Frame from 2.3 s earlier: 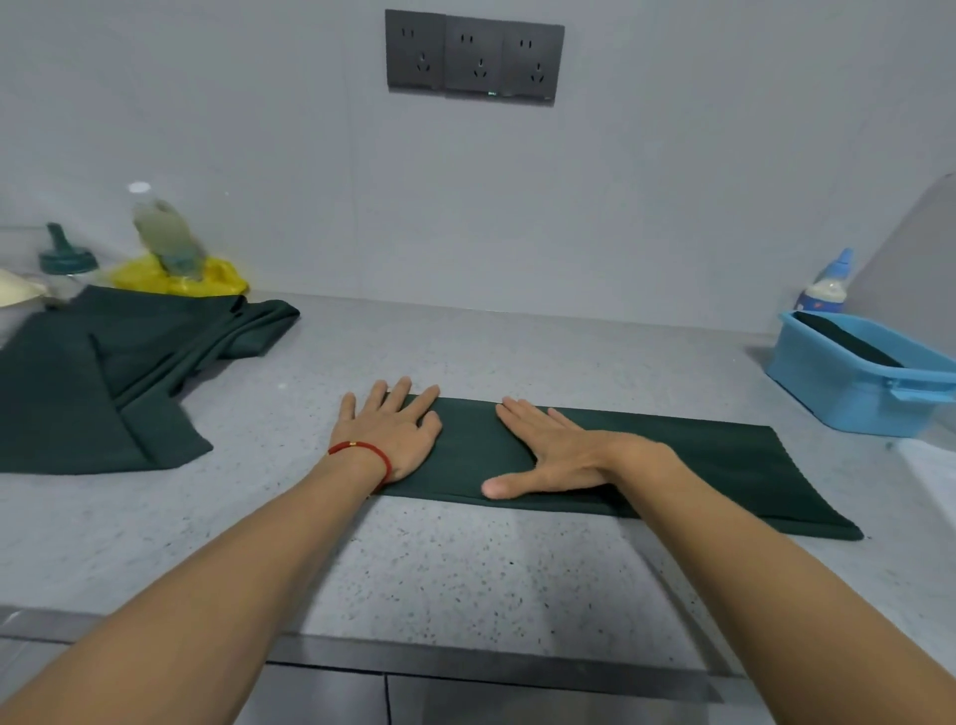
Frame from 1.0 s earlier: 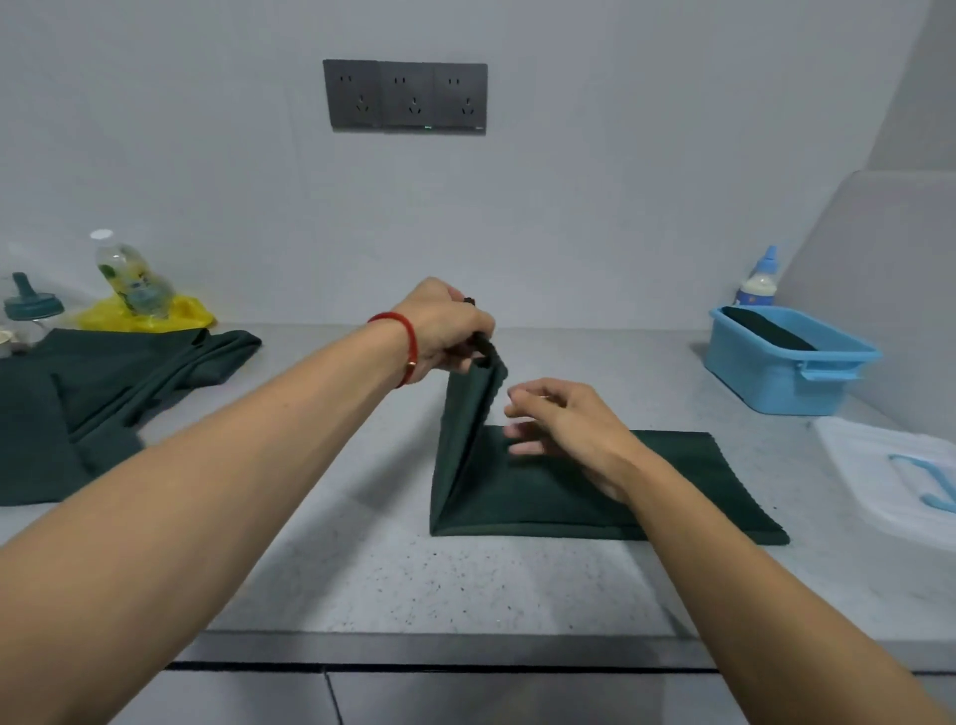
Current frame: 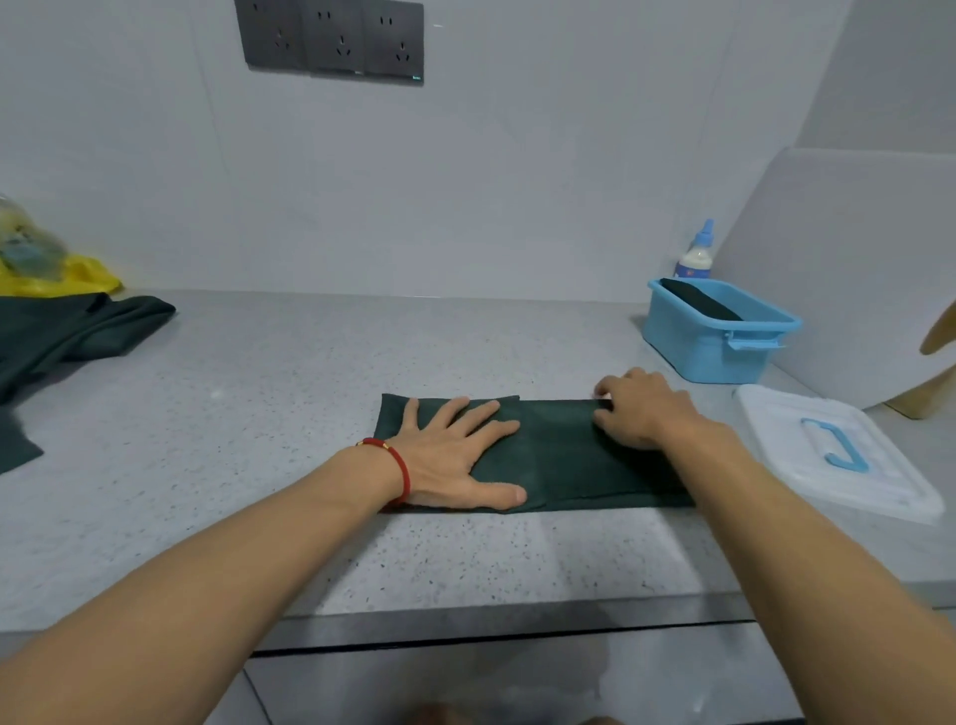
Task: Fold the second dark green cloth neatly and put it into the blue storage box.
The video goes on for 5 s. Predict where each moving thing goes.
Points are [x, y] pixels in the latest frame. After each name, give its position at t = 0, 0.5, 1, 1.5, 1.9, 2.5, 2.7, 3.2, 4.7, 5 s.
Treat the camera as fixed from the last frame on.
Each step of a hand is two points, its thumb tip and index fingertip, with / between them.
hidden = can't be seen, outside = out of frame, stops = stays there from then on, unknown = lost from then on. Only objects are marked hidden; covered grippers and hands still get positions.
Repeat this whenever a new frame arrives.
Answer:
dark green cloth: [538, 454] [545, 453] [538, 444] [471, 461] [469, 456] [463, 455] [452, 459] [468, 478] [458, 414] [461, 398]
left hand: [525, 495]/[519, 423] [528, 511]/[516, 427] [543, 504]/[522, 418] [379, 432]/[390, 439] [381, 424]/[361, 389] [385, 416]/[373, 396] [386, 416]/[372, 394] [473, 416]/[449, 390] [431, 377]/[421, 321] [427, 372]/[430, 350]
right hand: [594, 404]/[601, 389] [618, 423]/[653, 436] [588, 347]/[603, 367] [401, 395]/[435, 427] [504, 414]/[534, 422] [510, 391]/[541, 401] [451, 428]/[462, 390] [464, 428]/[463, 393] [492, 393]/[547, 353] [491, 383]/[487, 379]

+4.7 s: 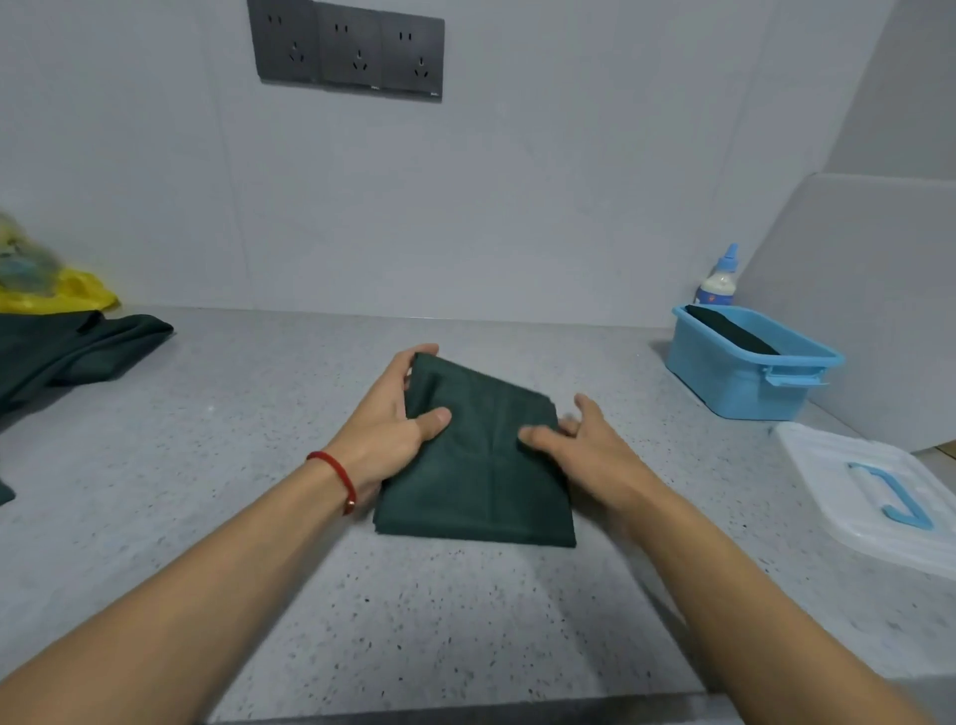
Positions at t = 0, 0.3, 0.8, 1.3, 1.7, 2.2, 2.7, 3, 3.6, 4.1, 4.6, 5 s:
dark green cloth: [478, 453] [482, 438] [485, 430] [487, 450] [480, 452] [498, 455] [489, 459] [479, 461] [481, 459] [560, 391] [758, 307] [727, 332]
left hand: [449, 412]/[440, 351] [445, 406]/[447, 381] [425, 434]/[444, 376] [407, 428]/[429, 435] [412, 410]/[441, 421] [485, 461]/[478, 416] [468, 457]/[448, 411] [414, 462]/[419, 420] [408, 483]/[411, 437] [488, 395]/[486, 333] [693, 279]/[719, 263] [685, 303]/[707, 306]
right hand: [517, 432]/[572, 385] [516, 421]/[509, 415] [536, 426]/[523, 399] [547, 418]/[531, 425] [530, 444]/[523, 423] [515, 414]/[514, 386] [514, 436]/[511, 406] [528, 436]/[521, 409] [540, 443]/[546, 431] [641, 379]/[673, 375] [805, 329]/[817, 325] [768, 336]/[763, 327]

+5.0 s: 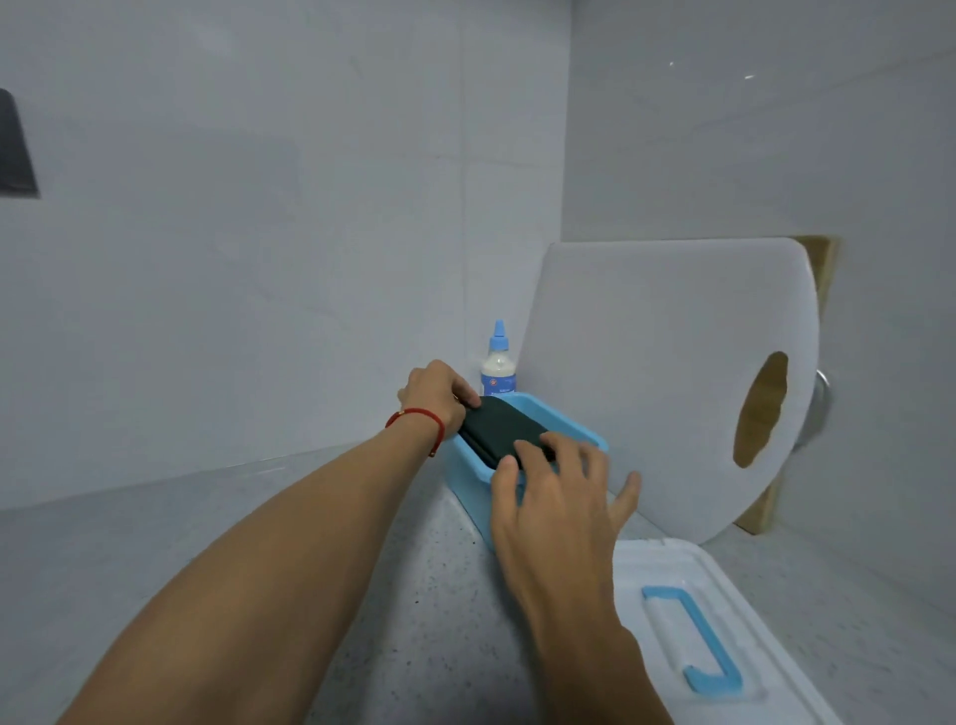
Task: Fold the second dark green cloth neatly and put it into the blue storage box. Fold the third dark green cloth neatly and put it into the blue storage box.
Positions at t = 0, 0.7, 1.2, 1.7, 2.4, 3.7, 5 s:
left hand: [450, 405]/[474, 404] [468, 402]/[478, 410] [199, 574]/[230, 563] outside outside outside outside
right hand: [510, 454]/[514, 433] [483, 469]/[505, 455] [237, 645]/[266, 585] outside outside [97, 699]/[24, 627] outside

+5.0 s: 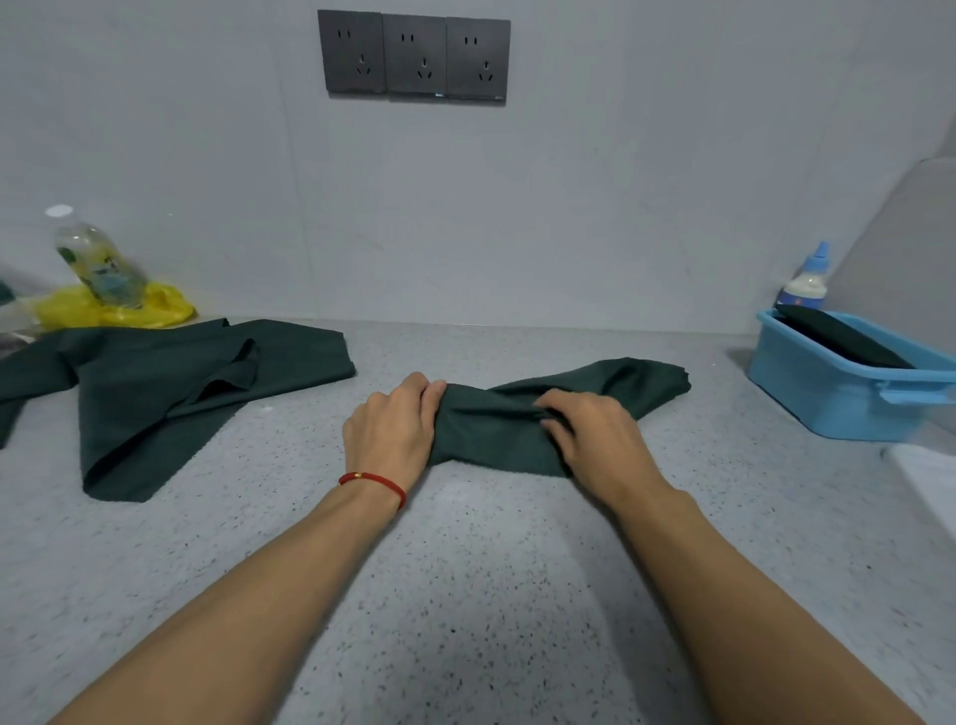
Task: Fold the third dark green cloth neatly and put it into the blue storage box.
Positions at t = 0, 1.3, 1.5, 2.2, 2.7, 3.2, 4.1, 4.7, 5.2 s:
dark green cloth: [530, 419] [537, 404] [543, 406] [529, 464] [520, 485] [509, 485] [511, 492] [506, 498] [499, 503]
left hand: [436, 376]/[421, 411] [425, 424]/[450, 409] [420, 419]/[435, 409] [497, 446]/[491, 447] [588, 473]/[560, 435] [574, 466]/[522, 404] [579, 465]/[529, 440] [588, 473]/[536, 454] [585, 469]/[533, 455]
right hand: [541, 416]/[533, 403] [657, 422]/[646, 398] [737, 448]/[713, 425] [692, 495]/[681, 498] [614, 426]/[622, 386] [575, 412]/[565, 402] [602, 427]/[601, 432] [606, 432]/[607, 428] [606, 412]/[609, 418]

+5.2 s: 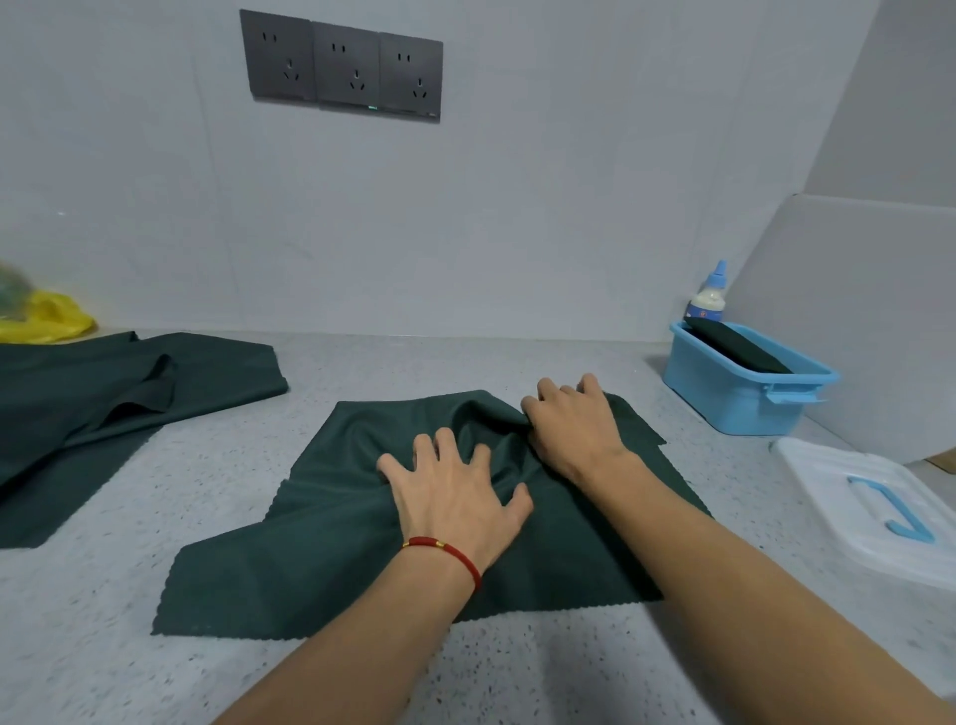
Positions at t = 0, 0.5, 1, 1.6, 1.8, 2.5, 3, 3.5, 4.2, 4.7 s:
dark green cloth: [441, 516] [448, 518] [446, 525] [454, 485] [447, 521] [503, 519] [479, 500] [498, 483] [515, 537] [507, 503]
left hand: [522, 477]/[473, 466] [527, 491]/[505, 441] [528, 491]/[514, 472] [527, 496]/[530, 454] [527, 493]/[528, 457] [483, 421]/[480, 400] [385, 384]/[373, 370] [459, 439]/[444, 420] outside/[512, 594] [390, 612]/[413, 576]
right hand: [541, 420]/[543, 426] [547, 430]/[553, 435] [535, 411]/[541, 408] [554, 277]/[556, 282] [554, 408]/[544, 398] [585, 432]/[601, 401] [529, 465]/[545, 422] [521, 488]/[533, 442] outside/[596, 620] [738, 567]/[724, 563]

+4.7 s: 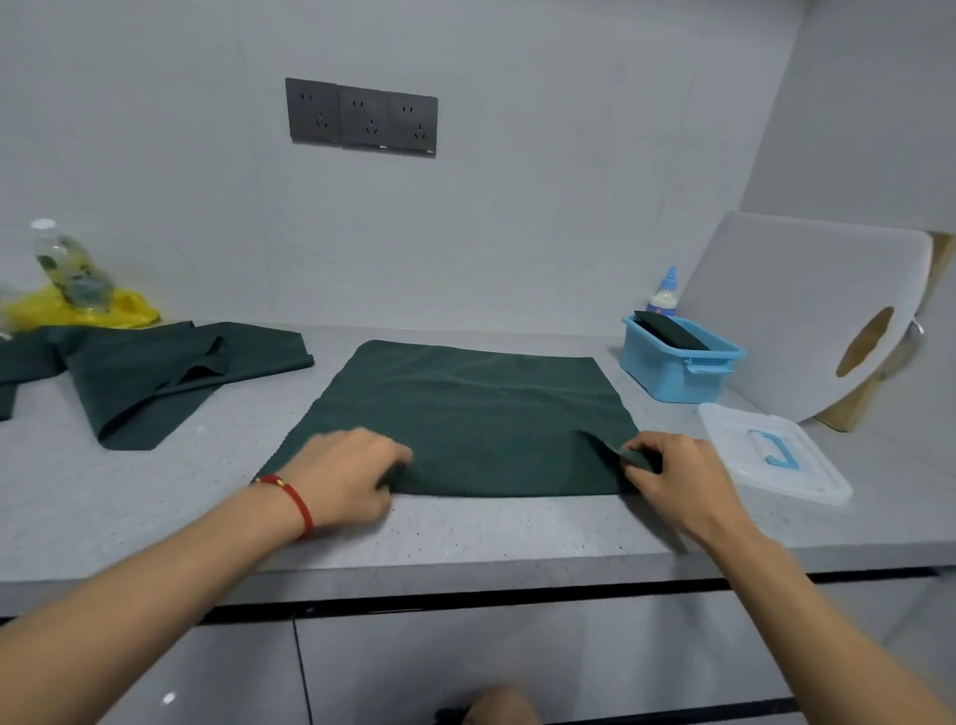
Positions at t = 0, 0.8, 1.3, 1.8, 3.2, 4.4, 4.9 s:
dark green cloth: [471, 422] [473, 397] [474, 397] [479, 395] [479, 449] stops
left hand: [389, 484]/[405, 468] [342, 380]/[315, 392] [342, 376]/[321, 392] [476, 405]/[476, 390] [369, 369]/[381, 350] [298, 447]/[327, 438] [301, 454]/[324, 460]
right hand: [632, 469]/[622, 466] [623, 405]/[626, 401] [625, 403]/[633, 402] [480, 403]/[492, 383] [593, 376]/[576, 363] [634, 472]/[622, 462] [642, 475]/[624, 483]

